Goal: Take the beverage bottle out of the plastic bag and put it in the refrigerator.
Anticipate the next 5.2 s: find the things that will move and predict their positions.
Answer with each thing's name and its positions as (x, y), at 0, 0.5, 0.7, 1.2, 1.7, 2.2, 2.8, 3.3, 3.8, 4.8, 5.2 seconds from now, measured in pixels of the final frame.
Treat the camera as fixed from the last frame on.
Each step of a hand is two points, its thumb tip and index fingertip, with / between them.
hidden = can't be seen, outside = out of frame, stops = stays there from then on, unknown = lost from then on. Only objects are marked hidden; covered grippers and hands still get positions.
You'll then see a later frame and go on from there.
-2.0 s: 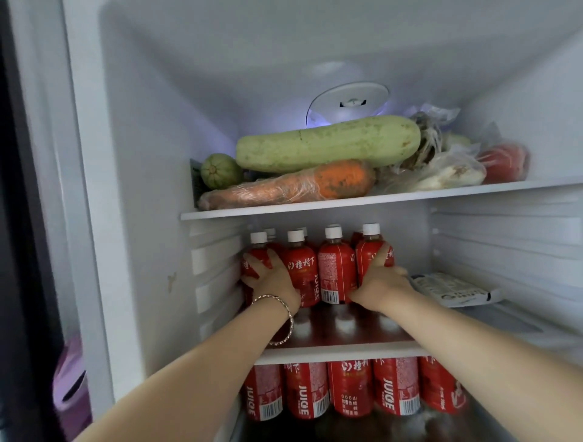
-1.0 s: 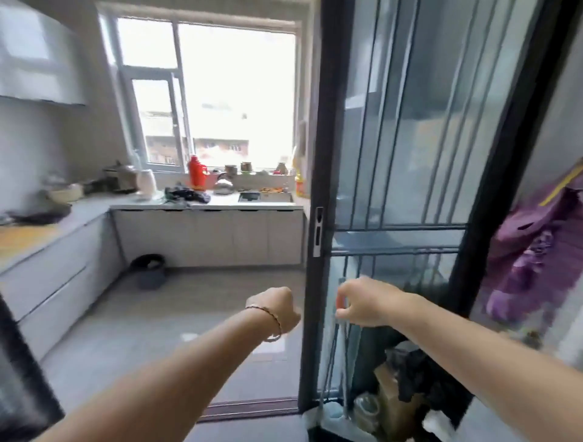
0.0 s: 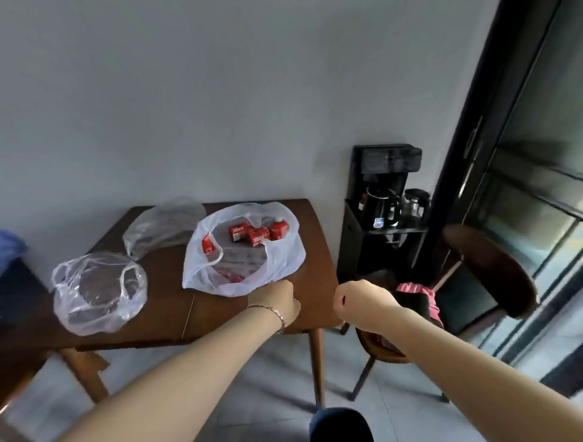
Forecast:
red juice bottle: (208, 245) (208, 245) (208, 245) (208, 245) (207, 240) (210, 239) (231, 251) (215, 258) (211, 260) (219, 230) (268, 266)
red juice bottle: (259, 236) (259, 236) (259, 236) (259, 236) (256, 239) (248, 247) (257, 244) (237, 238) (233, 240) (254, 211) (305, 264)
red juice bottle: (240, 231) (240, 231) (240, 231) (240, 231) (240, 231) (240, 231) (240, 231) (240, 231) (244, 242) (261, 199) (303, 272)
left hand: (292, 296)/(288, 303) (236, 243)/(232, 249) (228, 233)/(229, 233) (205, 230)/(210, 220) (197, 235)/(206, 224) (211, 225)/(209, 223) (242, 238)/(229, 238) (237, 225)/(229, 237) (236, 229)/(228, 232) (256, 202)/(254, 198) (311, 259)/(309, 243)
right hand: (339, 299)/(339, 307) (261, 239)/(261, 244) (252, 230)/(251, 234) (264, 219)/(253, 212) (267, 242)/(259, 233) (254, 252)/(251, 241) (258, 227)/(254, 244) (249, 242)/(255, 244) (257, 246)/(258, 241) (263, 197)/(269, 192) (320, 269)/(341, 271)

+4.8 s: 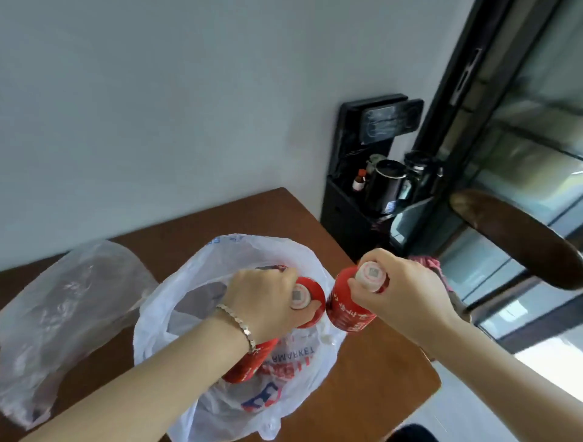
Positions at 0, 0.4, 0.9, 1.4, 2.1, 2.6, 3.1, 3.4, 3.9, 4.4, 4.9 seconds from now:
red juice bottle: (248, 363) outside hidden hidden hidden hidden hidden hidden hidden hidden hidden
red juice bottle: (308, 301) outside hidden hidden hidden hidden hidden hidden hidden hidden hidden
red juice bottle: (353, 299) outside hidden hidden hidden hidden hidden hidden hidden hidden hidden
left hand: (327, 295)/(301, 274) outside unknown
right hand: (342, 283)/(352, 269) outside unknown

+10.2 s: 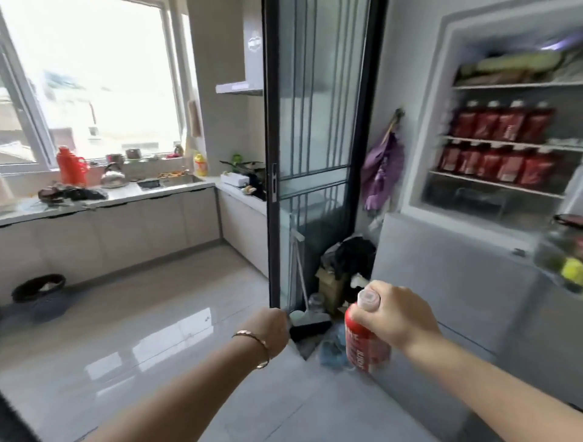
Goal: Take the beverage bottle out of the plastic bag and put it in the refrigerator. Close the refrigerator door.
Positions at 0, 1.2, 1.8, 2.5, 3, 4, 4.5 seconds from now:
red juice bottle: (366, 335) (536, 125) stops
refrigerator door: (567, 246) (567, 246) (567, 246) (567, 246) (567, 246) outside outside
left hand: (281, 321)/(282, 325) (466, 129)/(467, 132) (473, 133)/(476, 136) (466, 141)/(473, 136) (440, 187)/(439, 192) (543, 225)/(539, 235) (448, 219)/(445, 225)
right hand: (351, 304)/(366, 301) (535, 104)/(545, 104) (520, 117)/(559, 114) (526, 137)/(526, 141) (515, 190)/(514, 194) outside outside

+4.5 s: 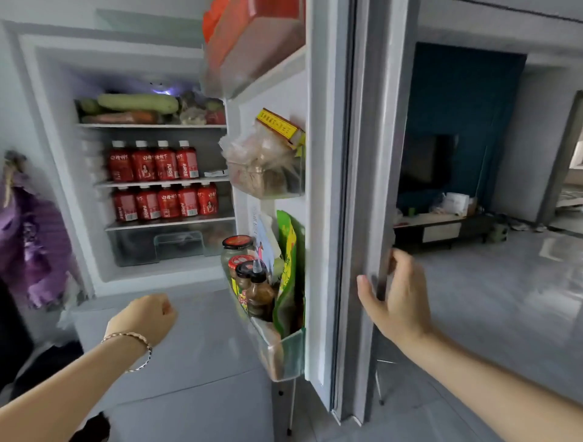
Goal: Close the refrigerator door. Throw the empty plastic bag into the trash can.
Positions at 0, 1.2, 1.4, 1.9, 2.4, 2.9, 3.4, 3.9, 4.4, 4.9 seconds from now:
refrigerator door: (319, 191) (114, 177) (111, 176) (85, 184) hidden hidden hidden hidden hidden hidden
left hand: (162, 306)/(162, 318) outside outside outside outside unknown
right hand: (358, 267)/(381, 249) (29, 249)/(40, 225) (35, 224)/(37, 197) outside outside unknown

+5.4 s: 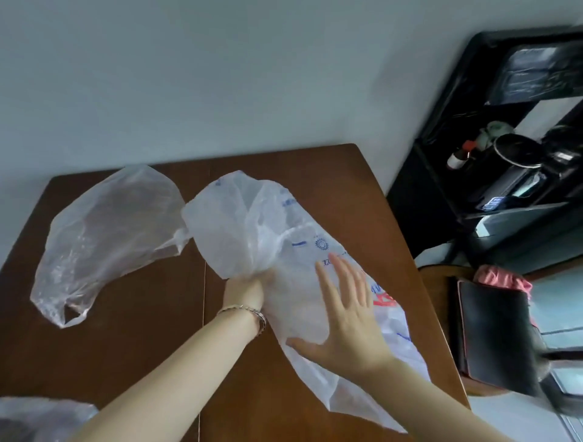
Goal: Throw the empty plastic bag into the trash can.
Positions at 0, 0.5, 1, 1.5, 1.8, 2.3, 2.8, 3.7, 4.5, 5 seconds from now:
white printed supermarket plastic bag: (296, 278) (356, 285) (386, 363) (404, 415) (374, 439) outside outside outside outside hidden
left hand: (276, 273)/(271, 272) (300, 299)/(302, 276) (319, 350)/(342, 338) (370, 415)/(366, 382) (360, 391)/(363, 397) outside outside outside (301, 416)/(310, 415) (8, 439)/outside
right hand: (287, 333)/(311, 263) (369, 332)/(386, 270) (398, 351)/(387, 340) (395, 412)/(372, 320) (361, 422)/(385, 366) outside outside outside (398, 427)/(388, 413) (137, 390)/(137, 386)

